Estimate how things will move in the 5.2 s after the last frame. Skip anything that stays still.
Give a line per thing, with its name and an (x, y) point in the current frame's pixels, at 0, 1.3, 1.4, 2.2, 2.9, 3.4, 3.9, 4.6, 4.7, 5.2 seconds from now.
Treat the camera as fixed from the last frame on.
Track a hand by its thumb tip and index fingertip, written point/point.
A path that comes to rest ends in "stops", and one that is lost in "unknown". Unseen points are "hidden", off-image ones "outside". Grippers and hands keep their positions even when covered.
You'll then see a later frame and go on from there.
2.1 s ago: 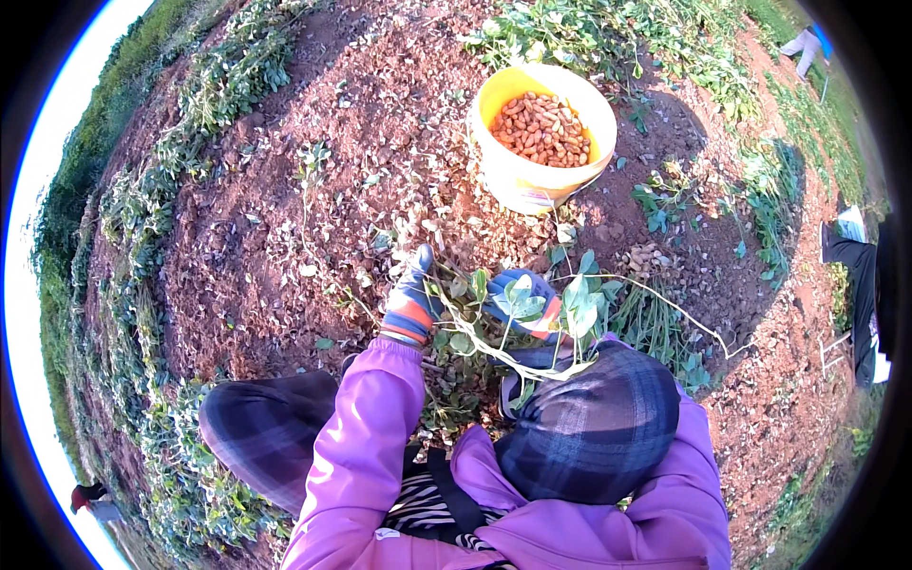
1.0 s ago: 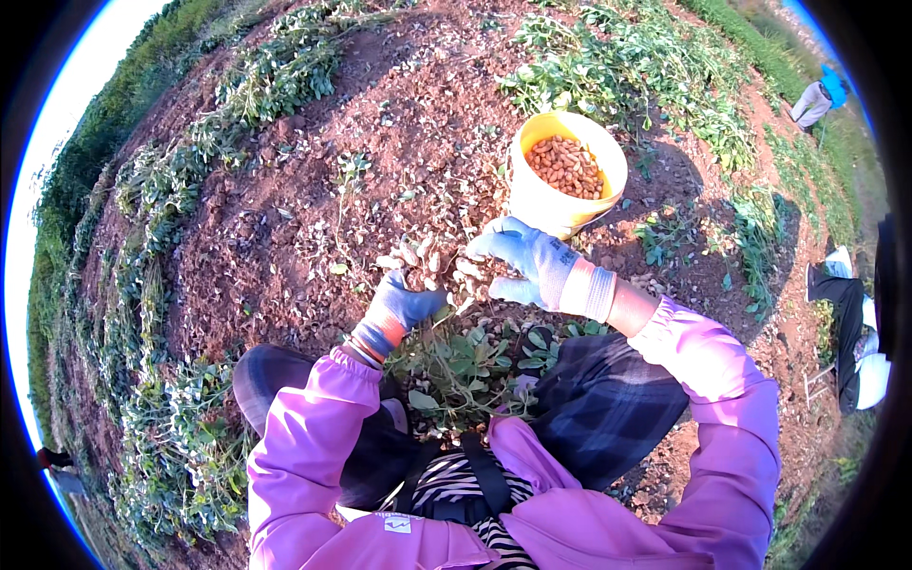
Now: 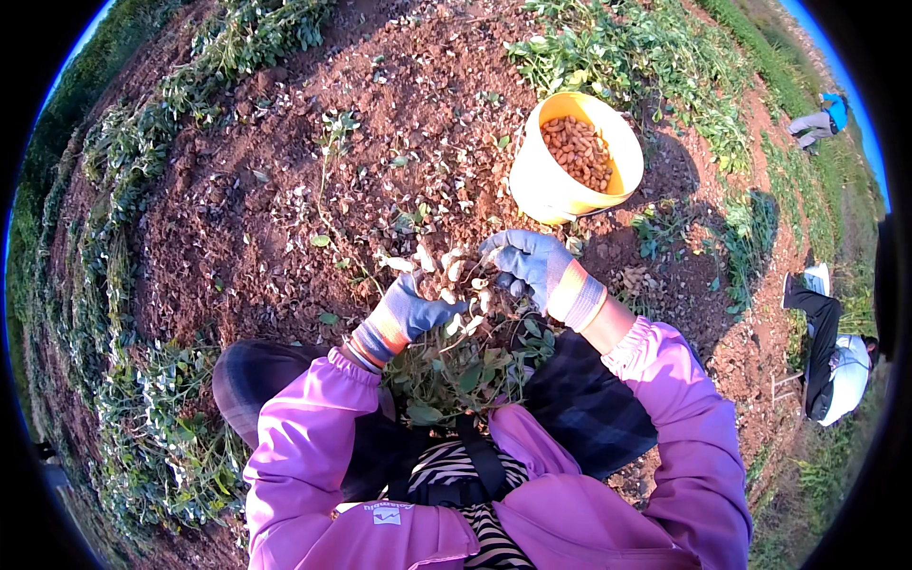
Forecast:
uprooted peanut plant bunch with leaves and pods: (456, 328) (446, 328) (447, 329) (448, 329) (452, 352) (450, 361) (444, 366) (446, 364) (447, 361) (450, 349)
left hand: (449, 296)/(467, 279) (447, 314)/(464, 301) (451, 317)/(460, 294) (433, 307)/(444, 287) (449, 353)/(466, 316) (459, 365)/(460, 338) (460, 367)/(475, 327) (448, 360)/(461, 340) (455, 354)/(471, 335) (465, 339)/(475, 320)
right hand: (495, 256)/(484, 252) (502, 257)/(484, 253) (496, 260)/(480, 256) (488, 261)/(475, 250) (493, 264)/(487, 265) (461, 330)/(453, 312) (455, 329)/(429, 301) (449, 306)/(444, 290) (449, 298)/(447, 282) (454, 278)/(455, 258)

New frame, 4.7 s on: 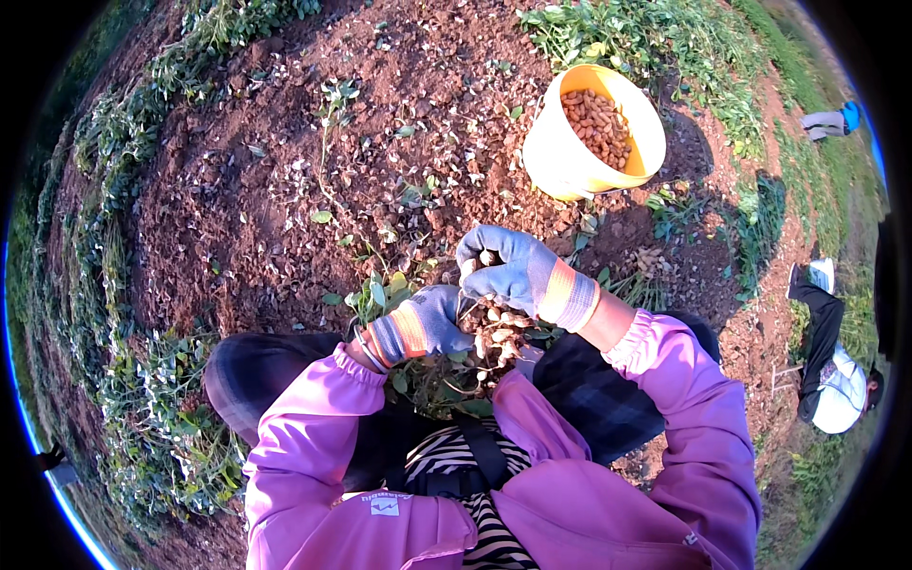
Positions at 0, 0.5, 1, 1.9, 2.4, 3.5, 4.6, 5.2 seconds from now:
uprooted peanut plant bunch with leaves and pods: (463, 352) (467, 339) (458, 327) stops
left hand: (471, 342)/(487, 321) (481, 326)/(492, 306) (486, 306)/(480, 263) (484, 295)/(480, 252) (490, 302)/(487, 257) (477, 293)/(471, 255) (476, 283)/(473, 250) (484, 281)/(478, 249)
right hand: (469, 286)/(466, 269) (474, 263)/(474, 242) (572, 136)/(583, 131) (494, 261)/(485, 248) (508, 228)/(529, 246) (487, 273)/(484, 252) (498, 257)/(500, 243) (499, 252)/(505, 243)

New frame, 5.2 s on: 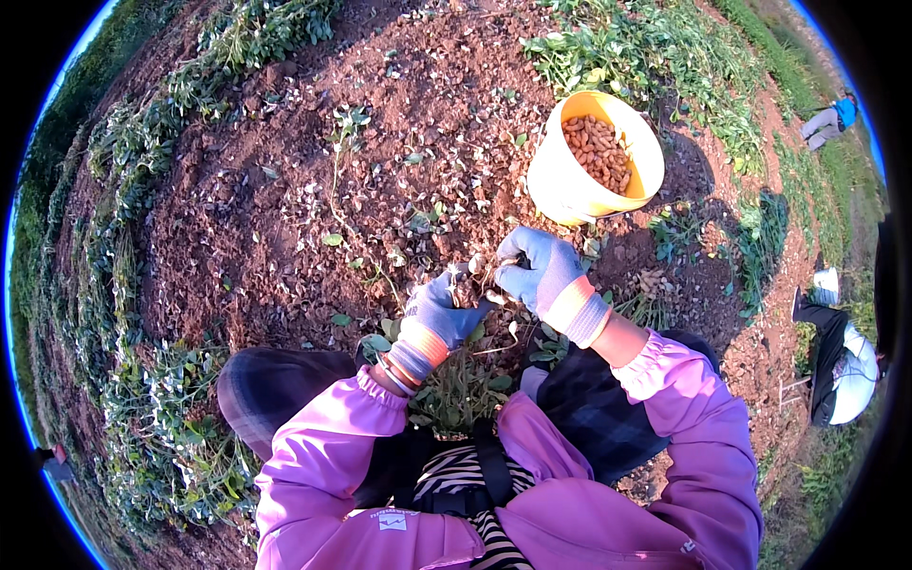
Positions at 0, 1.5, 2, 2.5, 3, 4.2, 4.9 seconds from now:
left hand: (488, 302)/(482, 272) (483, 331)/(479, 290) (490, 322)/(483, 275) (481, 311)/(470, 281) (479, 315)/(470, 286) (488, 315)/(478, 284) (484, 297)/(484, 277)
right hand: (501, 273)/(507, 265) (486, 283)/(485, 278) (503, 262)/(503, 248) (519, 247)/(508, 231) (487, 295)/(485, 283) (542, 218)/(545, 210) (512, 263)/(506, 252)

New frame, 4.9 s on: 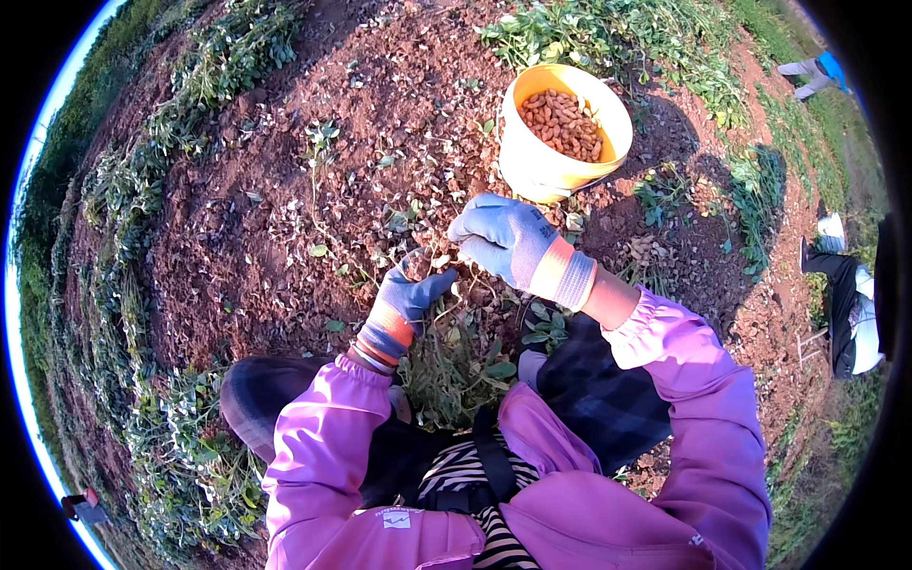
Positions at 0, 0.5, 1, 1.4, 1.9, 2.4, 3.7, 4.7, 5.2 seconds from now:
uprooted peanut plant bunch with leaves and pods: (447, 335) (449, 339) (454, 338) (454, 340) (439, 332) (422, 336) (428, 347) (432, 359) (426, 358)
left hand: (454, 284)/(453, 264) (465, 285)/(465, 268) (465, 286)/(467, 268) (423, 273)/(445, 262) (381, 247)/(412, 237) (354, 263)/(383, 250) (392, 300)/(412, 304) (384, 322)/(389, 320) (387, 311)/(403, 311)
right hand: (469, 245)/(462, 234) (462, 269)/(465, 266) (468, 249)/(468, 255) (578, 90)/(592, 87) (455, 288)/(447, 289) (419, 334)/(433, 310) (424, 310)/(422, 282) (453, 297)/(443, 297) (442, 312)/(437, 304)

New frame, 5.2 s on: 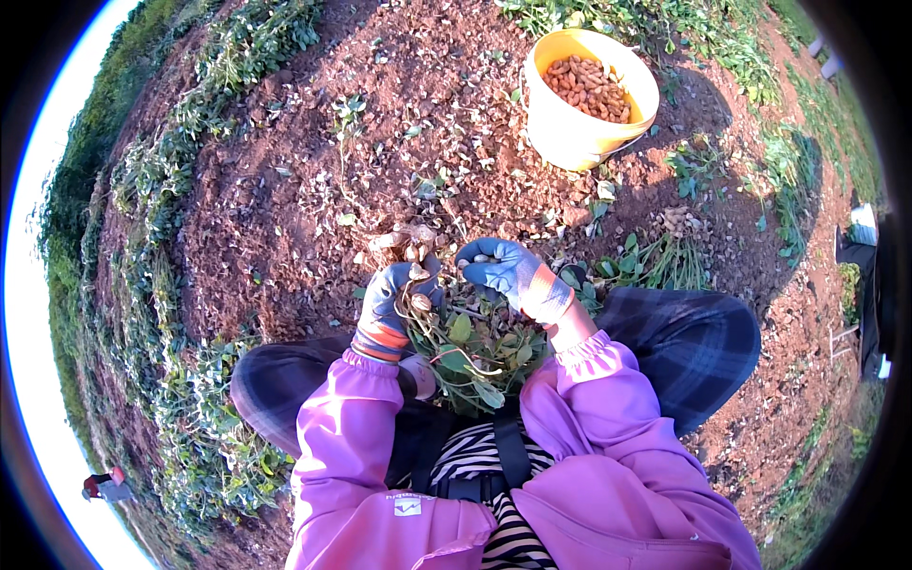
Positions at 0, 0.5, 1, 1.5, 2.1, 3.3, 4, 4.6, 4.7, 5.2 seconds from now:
uprooted peanut plant bunch with leaves and pods: (447, 321) (456, 324) (448, 329) (462, 333) (460, 332) (462, 343) (456, 328) (479, 306) (483, 306) (499, 301)
left hand: (408, 272)/(426, 273) (436, 286)/(444, 293) (423, 292)/(453, 257) (446, 292)/(458, 277) (459, 303)/(458, 296) (455, 331)/(461, 321) (431, 276)/(466, 256) (450, 245)/(465, 245) (456, 243)/(478, 241) (474, 204)/(490, 209)
right hand: (465, 272)/(459, 265) (468, 270)/(476, 265) (478, 275)/(465, 274) (456, 272)/(456, 245) (471, 266)/(472, 243) (517, 295)/(523, 297) (487, 215)/(478, 197) (477, 241)/(470, 211) (482, 233)/(473, 203) (501, 195)/(496, 152)

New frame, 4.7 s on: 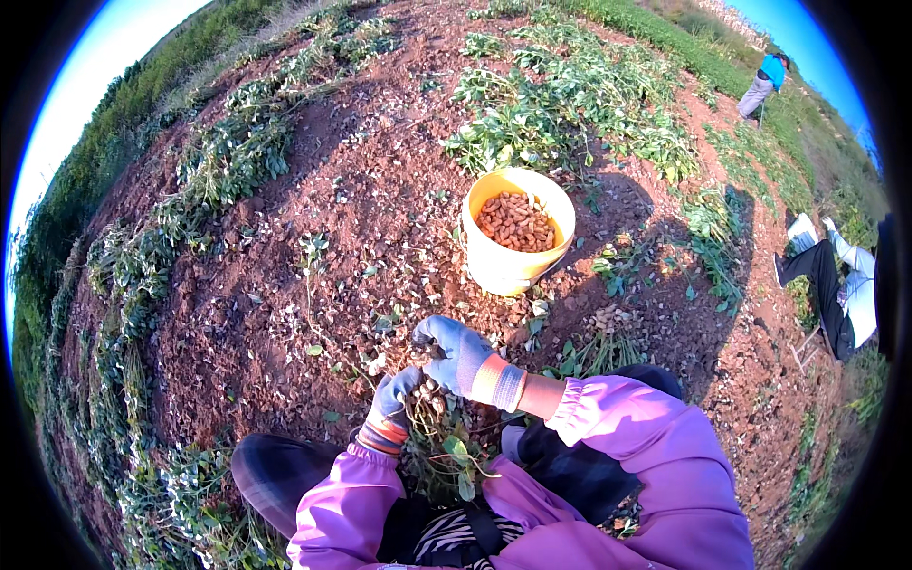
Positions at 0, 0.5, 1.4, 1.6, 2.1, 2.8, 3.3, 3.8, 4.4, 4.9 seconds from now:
uprooted peanut plant bunch with leaves and pods: (436, 419) (447, 412) (465, 384) (461, 379) (454, 375) (454, 377) (454, 388) (455, 396) stops
left hand: (409, 370)/(427, 367) (420, 339)/(434, 341) (446, 311)/(460, 320) (447, 308)/(457, 310) (434, 309)/(448, 309) (450, 321)/(455, 311) (464, 333)/(461, 335) (459, 330)/(459, 326) (453, 360)/(457, 344) (444, 356)/(455, 343)
right hand: (429, 361)/(420, 338) (440, 330)/(434, 298) (530, 211)/(541, 186) (483, 261)/(475, 254) (458, 303)/(452, 279) (482, 302)/(475, 295) (486, 272)/(477, 268) (466, 340)/(463, 335) (460, 347)/(458, 335) (438, 330)/(438, 321)

